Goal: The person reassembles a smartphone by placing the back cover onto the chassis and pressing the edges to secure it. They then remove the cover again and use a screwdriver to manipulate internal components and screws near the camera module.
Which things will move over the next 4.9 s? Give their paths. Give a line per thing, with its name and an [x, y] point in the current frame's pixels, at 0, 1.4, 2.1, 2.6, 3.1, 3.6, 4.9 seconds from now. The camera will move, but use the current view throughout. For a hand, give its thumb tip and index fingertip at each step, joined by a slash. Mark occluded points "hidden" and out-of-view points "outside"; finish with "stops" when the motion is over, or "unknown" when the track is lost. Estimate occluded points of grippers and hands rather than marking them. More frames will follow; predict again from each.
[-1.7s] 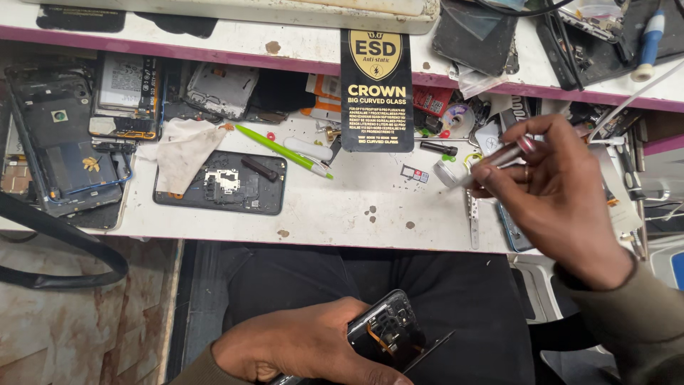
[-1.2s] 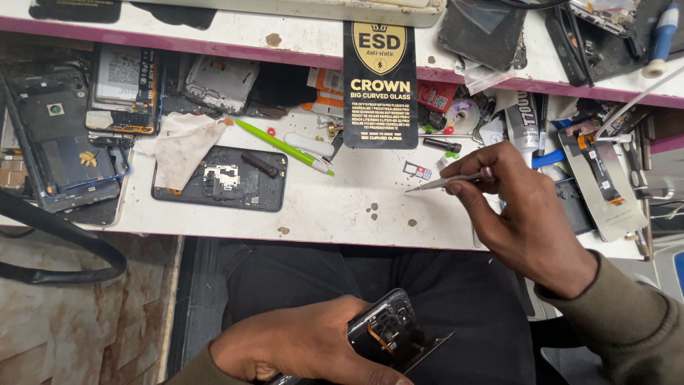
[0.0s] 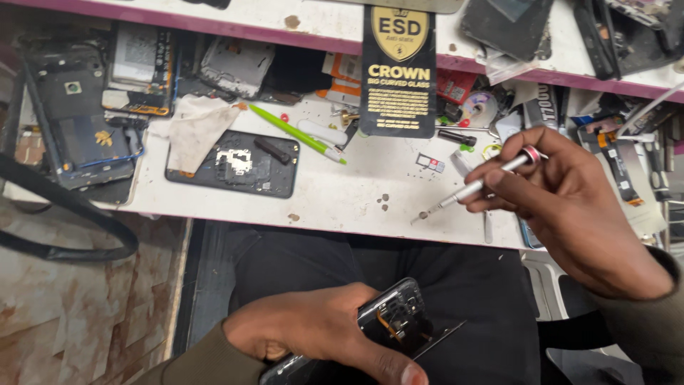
silver precision screwdriver with red cap: [481, 184] [447, 235] [447, 235] [450, 237] [456, 241] [462, 260] [459, 298]
black smartphone chassis: [363, 344] [346, 346] [348, 345] [347, 344] [347, 341] [346, 335] [355, 327]
black phone back cover with orange flex cable: [417, 357] [408, 353] [407, 352] [406, 349] [401, 344] [396, 341] [403, 337]
left hand: [426, 383]/[391, 374] [422, 366]/[399, 370] [424, 364]/[402, 370] [420, 355]/[398, 364] [418, 344]/[406, 354] [415, 337]/[414, 343] [438, 335]/[446, 310]
right hand: [505, 177]/[505, 166] [463, 230]/[461, 212] [464, 230]/[465, 213] [464, 233]/[469, 215] [467, 245]/[477, 221] [475, 268]/[489, 244] [445, 319]/[459, 293]

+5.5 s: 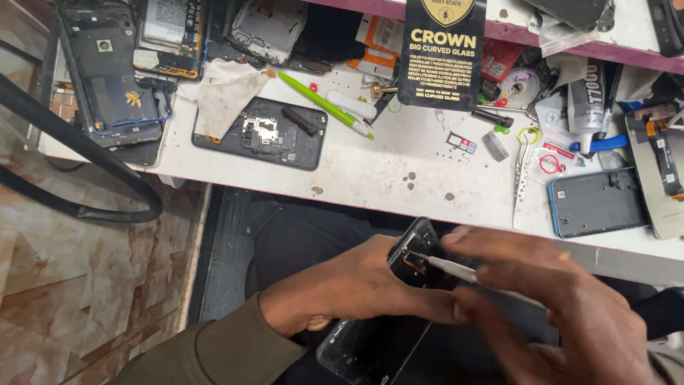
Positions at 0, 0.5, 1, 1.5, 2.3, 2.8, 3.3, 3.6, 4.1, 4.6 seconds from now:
silver precision screwdriver with red cap: [496, 284] [499, 284] [506, 278] [506, 283] [536, 283] [536, 260] [469, 276] [469, 277] [499, 300] hidden
black smartphone chassis: [382, 305] [384, 303] [384, 305] [385, 304] [395, 291] [390, 262] [379, 247] [362, 233] [356, 239] [402, 227]
black phone back cover with orange flex cable: [430, 321] [434, 320] [441, 322] [441, 321] [444, 306] [429, 262] [408, 231] [389, 215] [397, 220] [351, 277]
left hand: [468, 317]/[476, 287] [466, 320]/[478, 294] [479, 335]/[485, 291] [481, 337]/[488, 280] [486, 332]/[474, 268] [443, 239]/[450, 225] [417, 204]/[419, 197] [395, 195]/[392, 165] [383, 199]/[404, 163] [274, 169]/[418, 166]
right hand: [463, 301]/[490, 271] [464, 293]/[489, 278] [476, 279]/[504, 266] [468, 299]/[510, 281] [510, 293]/[515, 272] [514, 222]/[499, 226] [432, 344]/[450, 262] [445, 271]/[443, 296] [447, 296]/[454, 255] [413, 351]/[428, 346]

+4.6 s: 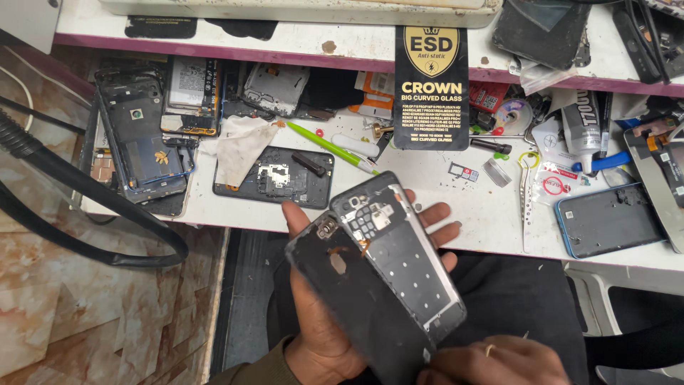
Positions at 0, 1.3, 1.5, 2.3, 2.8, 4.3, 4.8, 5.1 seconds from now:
silver precision screwdriver with red cap: hidden [555, 188] [541, 190] [488, 182] [476, 189] [545, 219] [536, 218] [535, 218]
black smartphone chassis: [401, 257] [425, 302] [414, 288] [380, 260] [377, 259] [413, 294] stops
black phone back cover with orange flex cable: [358, 305] [342, 316] [330, 304] [302, 288] [298, 287] [334, 309] stops
left hand: [281, 211]/[412, 199] [320, 226]/[439, 229] [308, 216]/[427, 214] [237, 204]/[379, 178] [239, 204]/[381, 177] [302, 209]/[442, 216] stops
right hand: [424, 375]/[439, 370] [552, 196]/[544, 187] [558, 188]/[574, 176] [473, 193]/[495, 176] [471, 200]/[495, 184] [556, 211]/[587, 199] [547, 210]/[568, 200] [548, 211]/[569, 198]

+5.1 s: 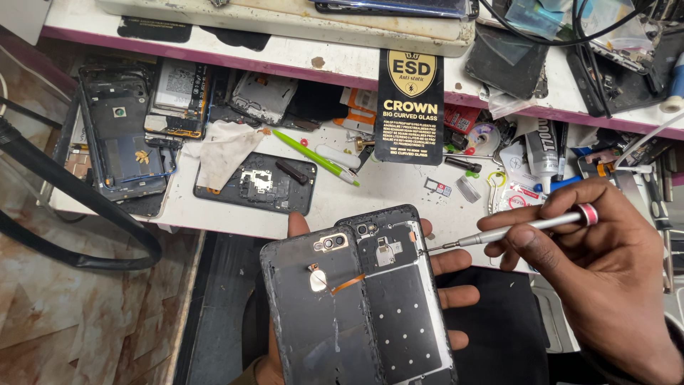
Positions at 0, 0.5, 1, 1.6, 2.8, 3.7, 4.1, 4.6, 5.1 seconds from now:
silver precision screwdriver with red cap: [513, 231] [515, 230] [516, 235] [512, 254] [531, 270] [525, 286] [524, 297] [516, 307] [511, 312]
black smartphone chassis: [399, 299] [398, 300] [397, 300] [392, 313] [396, 322] stops
black phone back cover with orange flex cable: [320, 315] [322, 316] [325, 316] [325, 339] [333, 343] [334, 343] [337, 342] stops
right hand: [524, 225]/[543, 213] [523, 231]/[545, 215] [527, 235]/[554, 215] [520, 257]/[548, 233] [531, 274]/[562, 240] [516, 293]/[546, 259] [512, 294]/[541, 274] [505, 312]/[535, 324] [499, 318]/[532, 327]

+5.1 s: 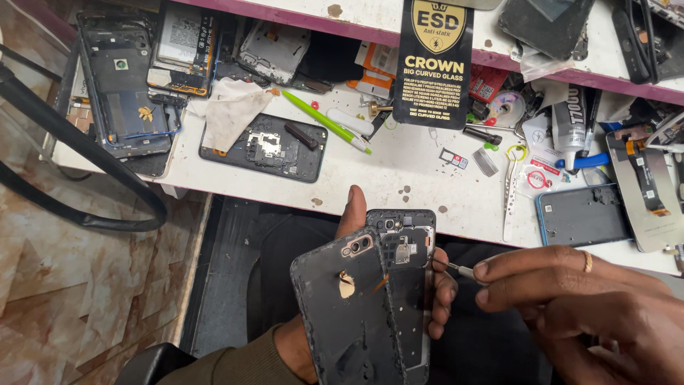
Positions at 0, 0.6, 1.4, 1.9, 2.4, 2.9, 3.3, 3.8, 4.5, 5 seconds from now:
silver precision screwdriver with red cap: [532, 293] [541, 282] [520, 270] [523, 267] [524, 269] [559, 180] [510, 167] [511, 172] [523, 191] [527, 233]
black smartphone chassis: [408, 299] [408, 298] [399, 288] [400, 288] [400, 288] [392, 281] [392, 280] [390, 279] [389, 278] [395, 289]
black phone back cover with orange flex cable: [346, 313] [346, 316] [348, 309] [347, 308] [348, 307] [342, 301] [338, 302] [337, 301] [340, 299] [340, 305]
left hand: [345, 201]/[441, 264] [345, 200]/[442, 265] [339, 189]/[433, 257] [340, 189]/[437, 257] [341, 188]/[439, 256] [324, 183]/[431, 247] [319, 185]/[426, 246] [319, 185]/[424, 243] [320, 184]/[423, 241] [328, 194]/[437, 246]
right hand: [517, 298]/[556, 309] [515, 299]/[544, 285] [487, 289]/[502, 261] [492, 286]/[527, 267] [493, 283]/[527, 275] [549, 179]/[579, 173] [503, 172]/[511, 165] [501, 174]/[510, 165] [522, 194]/[535, 183] [532, 237]/[562, 228]

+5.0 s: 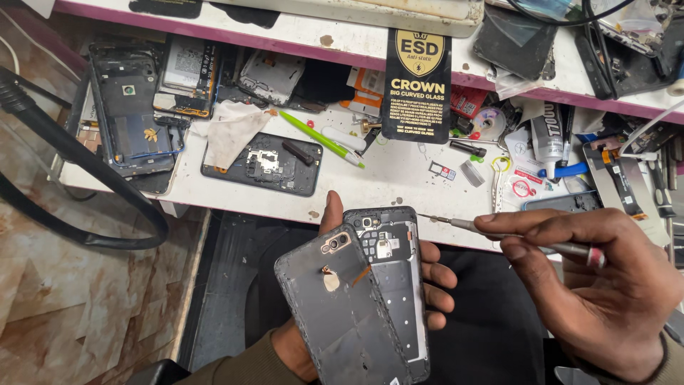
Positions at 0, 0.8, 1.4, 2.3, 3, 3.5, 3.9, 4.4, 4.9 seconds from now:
silver precision screwdriver with red cap: [513, 236] [509, 239] [512, 247] [505, 258] [513, 255] [522, 249] [529, 243] [510, 227] [508, 224]
black smartphone chassis: [393, 294] [396, 296] [398, 302] [392, 322] stops
black phone back cover with orange flex cable: [341, 311] [339, 314] [334, 314] [320, 328] stops
left hand: [326, 205]/[431, 251] [327, 205]/[435, 255] [343, 207]/[431, 215] [355, 235]/[404, 236] [357, 233]/[413, 239] [356, 230]/[412, 237] [364, 230]/[421, 233] [365, 228]/[425, 238] [369, 234]/[423, 249]
right hand: [518, 240]/[543, 230] [512, 243]/[534, 230] [513, 254]/[532, 242] [506, 268]/[526, 253] [521, 266]/[539, 250] [527, 256]/[549, 239] [534, 249]/[556, 228] [518, 229]/[532, 205] [522, 225]/[532, 203]

